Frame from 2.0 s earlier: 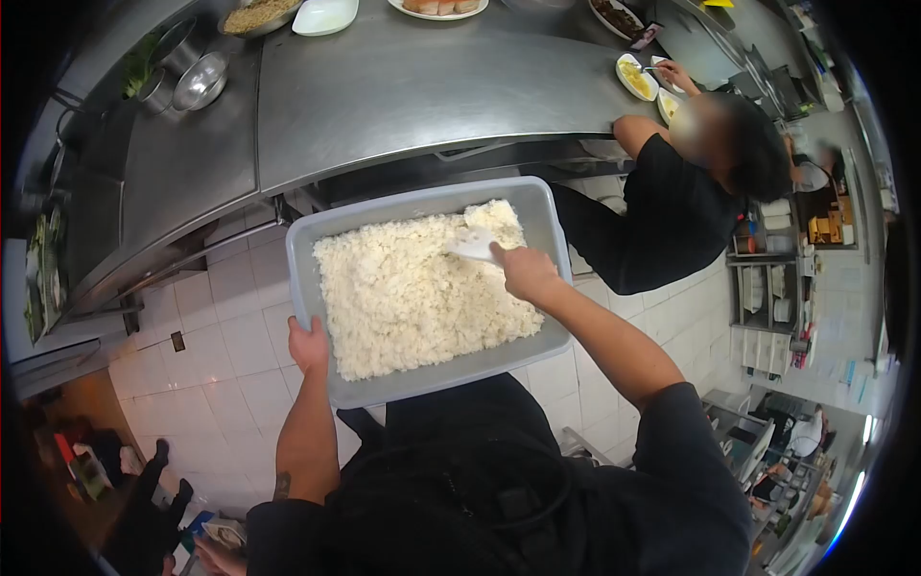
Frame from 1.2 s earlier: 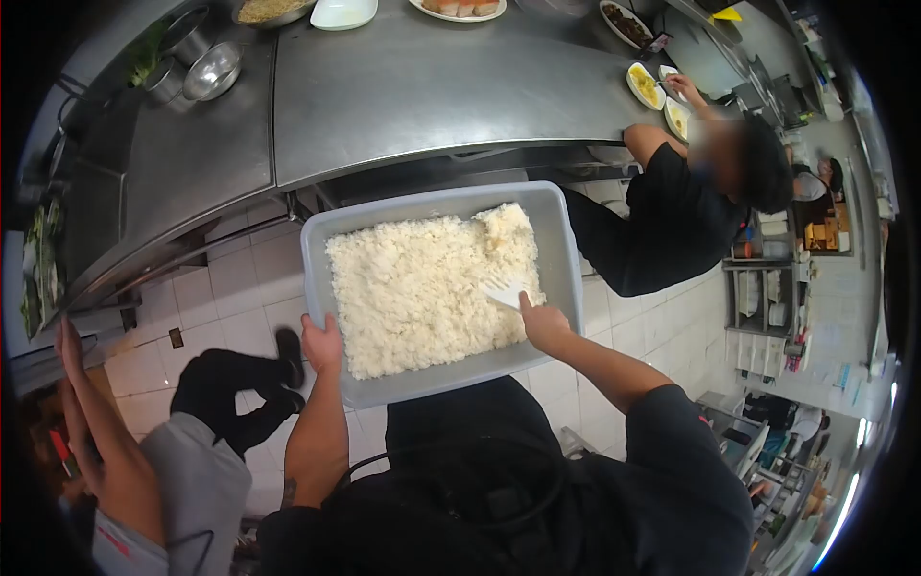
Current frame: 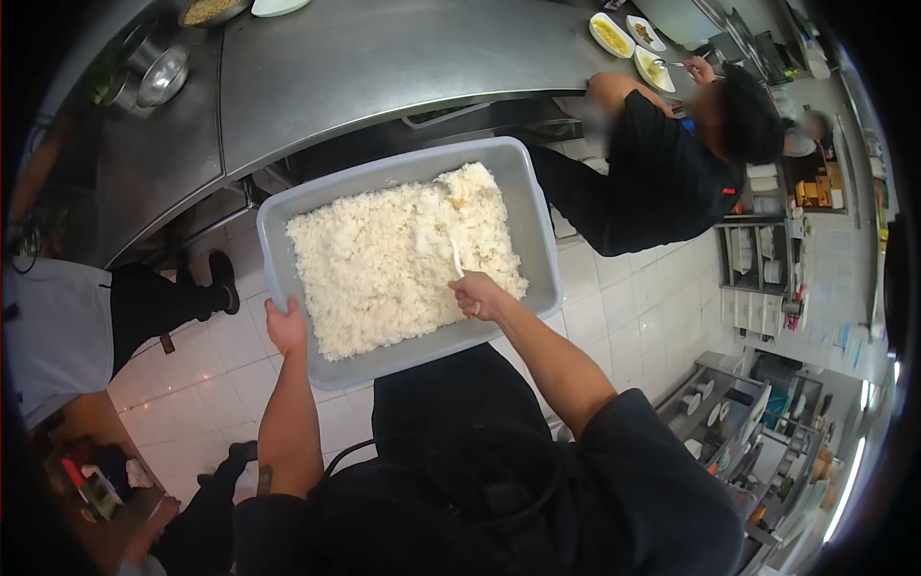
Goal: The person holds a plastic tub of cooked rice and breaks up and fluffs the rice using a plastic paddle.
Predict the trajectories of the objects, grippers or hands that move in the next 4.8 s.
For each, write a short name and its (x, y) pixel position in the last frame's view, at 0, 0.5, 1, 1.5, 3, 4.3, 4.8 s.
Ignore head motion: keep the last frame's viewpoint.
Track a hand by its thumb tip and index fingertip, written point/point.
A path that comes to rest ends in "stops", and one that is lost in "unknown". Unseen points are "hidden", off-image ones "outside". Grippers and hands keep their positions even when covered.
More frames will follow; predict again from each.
white plastic rice paddle: (456, 259) (495, 288) (474, 272) (487, 295) (508, 285) (478, 289) (473, 298)
right hand: (457, 287)/(459, 267) (520, 296)/(507, 280) (480, 297)/(476, 286) (503, 309)/(503, 306) (521, 291)/(525, 291) (480, 303)/(478, 300) (504, 318)/(489, 301)

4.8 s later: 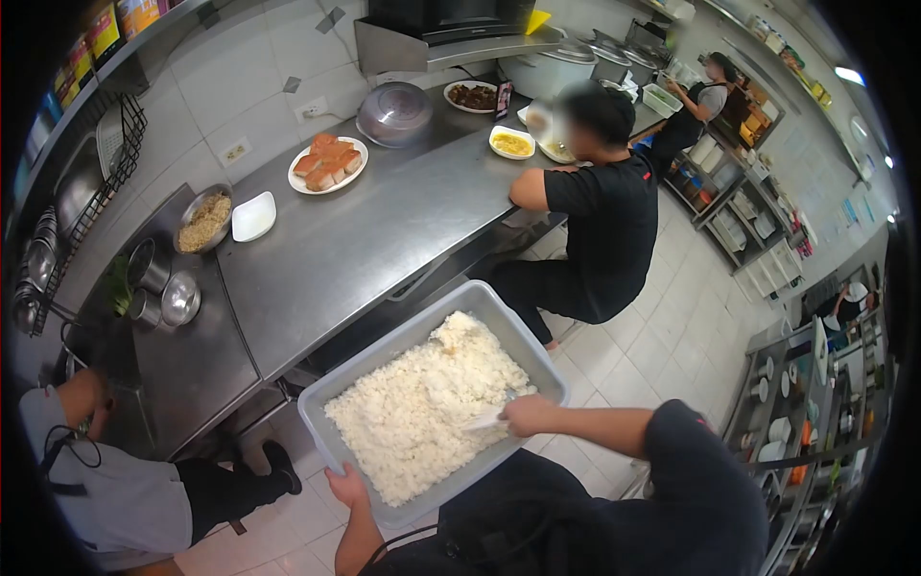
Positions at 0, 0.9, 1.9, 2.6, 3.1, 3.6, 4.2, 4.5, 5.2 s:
white plastic rice paddle: (488, 419) (472, 397) (500, 373) (453, 339) (453, 352) (443, 342) (444, 343) (430, 353) (451, 347)
right hand: (517, 424)/(503, 416) (490, 407)/(484, 400) (514, 380)/(505, 364) (436, 351)/(454, 340) (481, 374)/(464, 349) (462, 342)/(452, 340) (473, 344)/(457, 340) (445, 349)/(448, 349) (473, 350)/(474, 346)

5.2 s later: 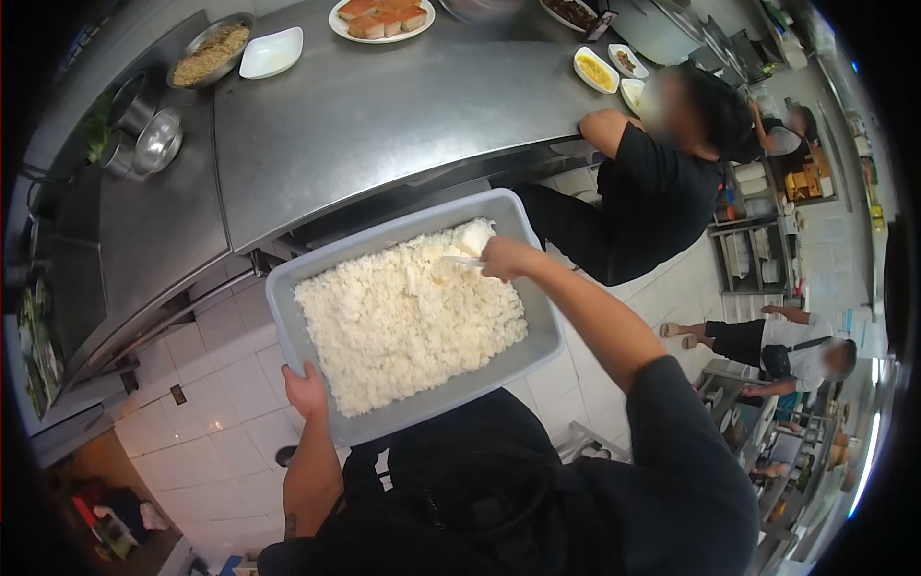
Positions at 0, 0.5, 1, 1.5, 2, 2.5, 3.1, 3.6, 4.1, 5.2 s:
white plastic rice paddle: (465, 261) (457, 281) (432, 271) (449, 250) (449, 275) (434, 251) (478, 294) (460, 298) (459, 277) (453, 293)
right hand: (488, 272)/(489, 267) (478, 311)/(472, 287) (447, 269)/(447, 267) (476, 266)/(471, 259) (465, 299)/(459, 281) (455, 254)/(452, 250) (501, 312)/(497, 306) (477, 323)/(476, 309) (473, 289)/(470, 278) (472, 309)/(469, 294)

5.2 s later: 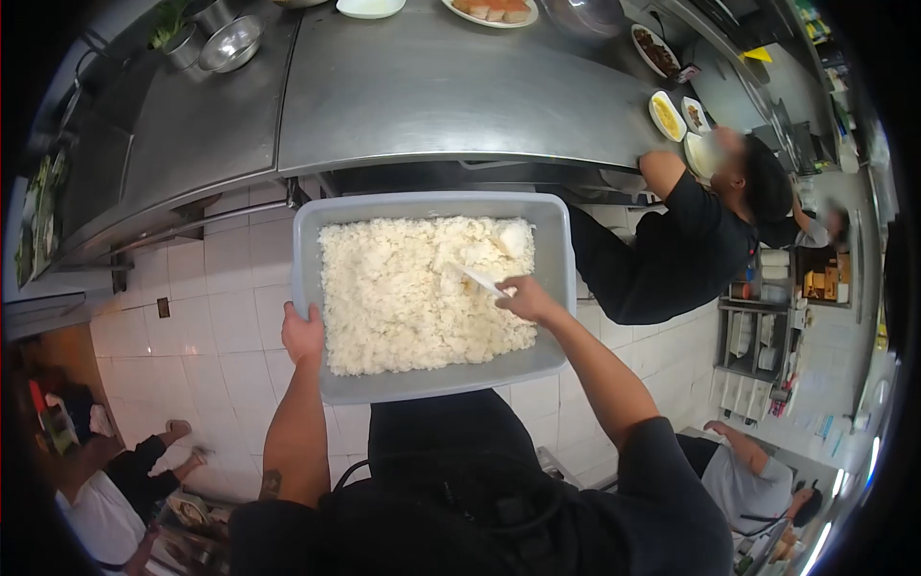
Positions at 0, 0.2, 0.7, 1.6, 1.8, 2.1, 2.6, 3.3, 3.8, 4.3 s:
white plastic rice paddle: (482, 281) (451, 276) (486, 248) (445, 310) (455, 316) (509, 287) (484, 308) (482, 305) (488, 302) (501, 308)
right hand: (497, 301)/(497, 287) (458, 287)/(460, 281) (509, 262)/(502, 253) (455, 325)/(451, 310) (473, 340)/(467, 314) (545, 299)/(532, 287) (496, 352)/(495, 320) (481, 330)/(489, 312) (494, 320)/(502, 325) (524, 329)/(519, 303)

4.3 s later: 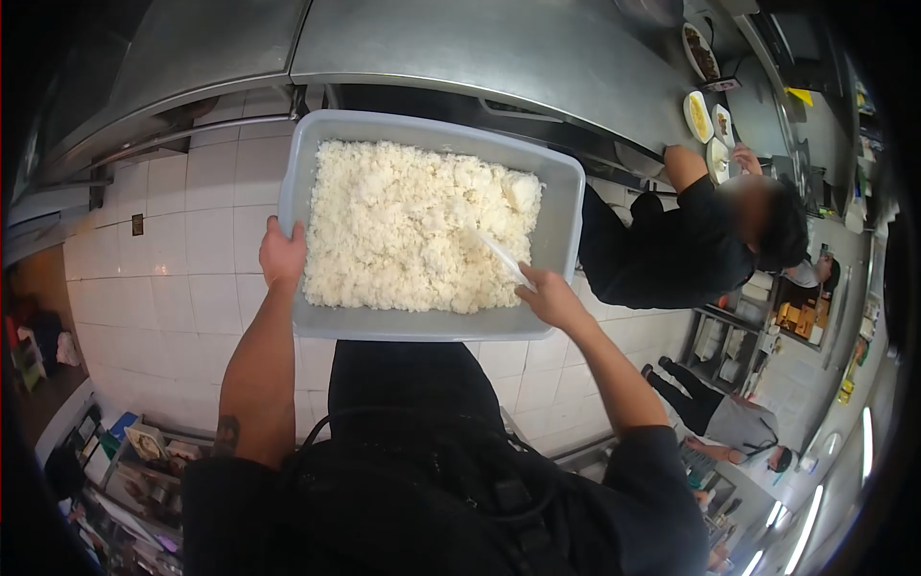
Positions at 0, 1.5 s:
white plastic rice paddle: (504, 259) (448, 267)
right hand: (524, 285)/(523, 257) (460, 307)/(463, 273)

